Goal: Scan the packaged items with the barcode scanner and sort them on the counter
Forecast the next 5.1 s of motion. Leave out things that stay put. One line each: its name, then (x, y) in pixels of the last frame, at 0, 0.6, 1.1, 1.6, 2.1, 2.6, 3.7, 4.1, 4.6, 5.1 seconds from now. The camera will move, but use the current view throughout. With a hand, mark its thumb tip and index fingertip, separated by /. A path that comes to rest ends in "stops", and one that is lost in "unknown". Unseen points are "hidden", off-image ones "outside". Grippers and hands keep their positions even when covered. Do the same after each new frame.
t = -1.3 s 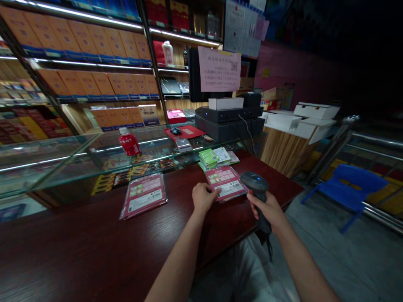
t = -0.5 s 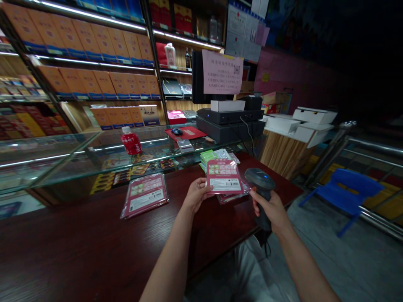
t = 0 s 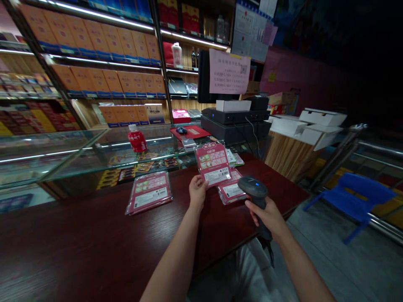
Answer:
black barcode scanner: (257, 200) (257, 202) (259, 201) (263, 201) (258, 202) (255, 203) (260, 201) (268, 198) stops
dark red sticker packet: (213, 164) (214, 165) (214, 165) (213, 175) (164, 186) (153, 192) (150, 191) stops
left hand: (210, 180)/(204, 178) (209, 181)/(204, 179) (210, 181)/(204, 179) (207, 185)/(200, 185) (158, 197)/(154, 195) (158, 199)/(152, 192) (178, 194)/(175, 189) (214, 189)/(217, 189) (227, 191)/(220, 193) (222, 189)/(217, 186)
right hand: (246, 201)/(248, 200) (245, 203)/(248, 206) (248, 202)/(250, 203) (252, 202)/(253, 203) (246, 204)/(249, 205) (243, 204)/(246, 204) (248, 202)/(250, 204) (257, 200)/(259, 200) (258, 198)/(260, 199) (257, 197)/(259, 198)

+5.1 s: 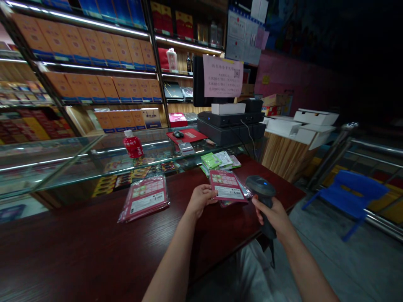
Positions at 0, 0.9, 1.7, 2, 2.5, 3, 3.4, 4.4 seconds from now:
black barcode scanner: (264, 199) (255, 204) (254, 204) (254, 204) (258, 206) (255, 205) (251, 206) (251, 200)
dark red sticker packet: (226, 185) (210, 169) (210, 170) (209, 169) (210, 170) (173, 180) (151, 194) (147, 196)
left hand: (219, 192)/(214, 189) (206, 185)/(200, 184) (206, 185)/(200, 184) (206, 185)/(201, 184) (205, 186)/(200, 185) (160, 193)/(160, 192) (132, 206)/(132, 203) (173, 197)/(169, 194)
right hand: (252, 198)/(255, 200) (244, 206)/(248, 209) (243, 206)/(248, 209) (243, 206)/(247, 208) (246, 207)/(249, 207) (243, 207)/(245, 208) (238, 208)/(241, 209) (240, 201)/(242, 202)

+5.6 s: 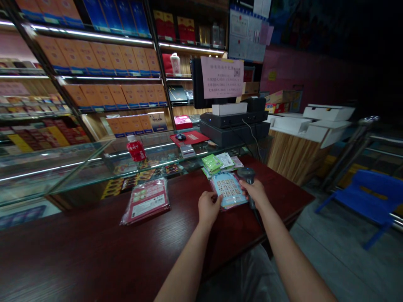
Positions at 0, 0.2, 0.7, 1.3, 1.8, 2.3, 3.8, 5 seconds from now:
black barcode scanner: (248, 180) (245, 181) (245, 183) (237, 193) (234, 199) (237, 196) (234, 196) (254, 187)
light blue sticker packet: (228, 189) (227, 190) (226, 190) (196, 172) (196, 172) (195, 174) (145, 199) (141, 198)
left hand: (221, 196)/(220, 197) (220, 196)/(218, 198) (220, 195)/(217, 196) (197, 186)/(194, 188) (196, 188)/(194, 189) (195, 188)/(193, 189) (166, 204)/(163, 202) (220, 201)/(212, 202)
right hand: (240, 181)/(242, 186) (236, 183)/(239, 187) (235, 184)/(238, 186) (226, 197)/(231, 196) (224, 204)/(230, 204) (225, 200)/(231, 200) (223, 199)/(229, 199) (243, 187)/(247, 190)

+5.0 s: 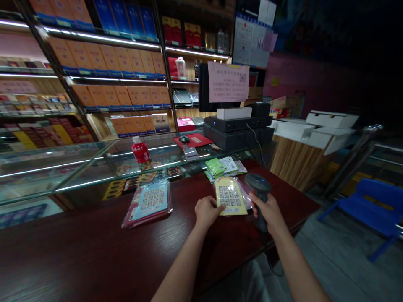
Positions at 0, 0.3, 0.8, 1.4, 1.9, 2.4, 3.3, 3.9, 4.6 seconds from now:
black barcode scanner: (261, 194) (259, 193) (240, 199) (236, 205) (235, 206) (238, 205) (244, 202) (238, 201) (244, 200)
yellow sticker packet: (229, 195) (228, 201) (201, 176) (200, 177) (200, 177) (200, 177) (171, 183) (159, 199) (151, 202)
left hand: (224, 206)/(216, 207) (217, 202)/(214, 200) (197, 191)/(194, 192) (196, 192)/(193, 193) (196, 192)/(193, 193) (196, 191)/(193, 192) (159, 195)/(159, 192) (161, 204)/(156, 199) (173, 201)/(170, 196)
right hand: (249, 193)/(253, 196) (246, 193)/(250, 196) (229, 203)/(233, 203) (226, 209)/(231, 210) (225, 211)/(231, 212) (228, 209)/(232, 211) (233, 203)/(237, 204) (226, 205)/(231, 205) (233, 203)/(238, 203)

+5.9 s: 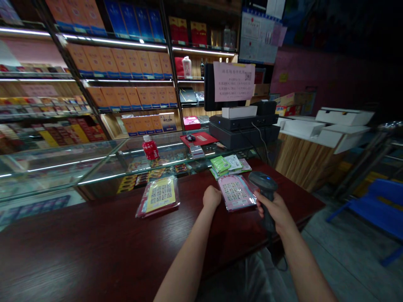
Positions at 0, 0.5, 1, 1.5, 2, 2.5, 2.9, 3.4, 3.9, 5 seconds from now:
black barcode scanner: (266, 193) (264, 194) (257, 193) (230, 196) (233, 199) (234, 202) (234, 201) (235, 200) (241, 198) (241, 199)
pink sticker packet: (235, 192) (230, 192) (206, 173) (195, 174) (194, 174) (195, 174) (195, 174) (195, 174) (181, 173) (161, 192)
left hand: (221, 192)/(221, 197) (222, 192)/(222, 197) (204, 187)/(202, 185) (194, 188)/(194, 186) (193, 188)/(194, 188) (193, 188)/(192, 192) (194, 188)/(194, 187) (194, 188)/(194, 187) (175, 186)/(176, 184) (178, 198)/(173, 197)
right hand: (254, 192)/(257, 194) (251, 193)/(255, 195) (244, 193)/(248, 195) (220, 200)/(225, 199) (222, 203)/(229, 205) (224, 207)/(230, 208) (224, 206)/(230, 208) (224, 204)/(229, 205) (229, 201)/(236, 201) (229, 201)/(232, 199)

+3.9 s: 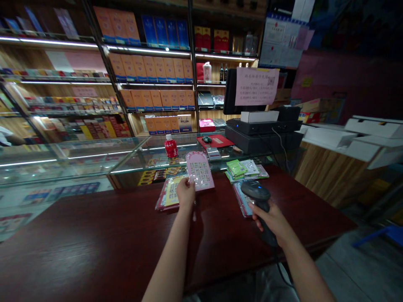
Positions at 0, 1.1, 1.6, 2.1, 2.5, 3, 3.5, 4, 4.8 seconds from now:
black barcode scanner: (261, 202) (261, 203) (281, 203) (289, 204) (285, 204) (281, 199) (258, 197) (256, 206) (261, 209)
pink sticker packet: (200, 171) (180, 188) stops
light blue sticker packet: (244, 199) (244, 199) (244, 199) (244, 199) (264, 194) (251, 184) (222, 174) (216, 175) (218, 175)
left hand: (193, 183)/(194, 182) (195, 195)/(190, 193) (227, 198)/(226, 194) (250, 202)/(234, 196) (245, 204)/(235, 206) (228, 195)/(223, 193) (217, 189)/(214, 189) stops
right hand: (248, 204)/(254, 205) (249, 204)/(251, 202) (268, 201)/(268, 198) (277, 203)/(278, 203) (273, 202)/(275, 202) (270, 199)/(273, 199) (247, 198)/(250, 197) (244, 209)/(250, 211) (249, 210)/(254, 213)

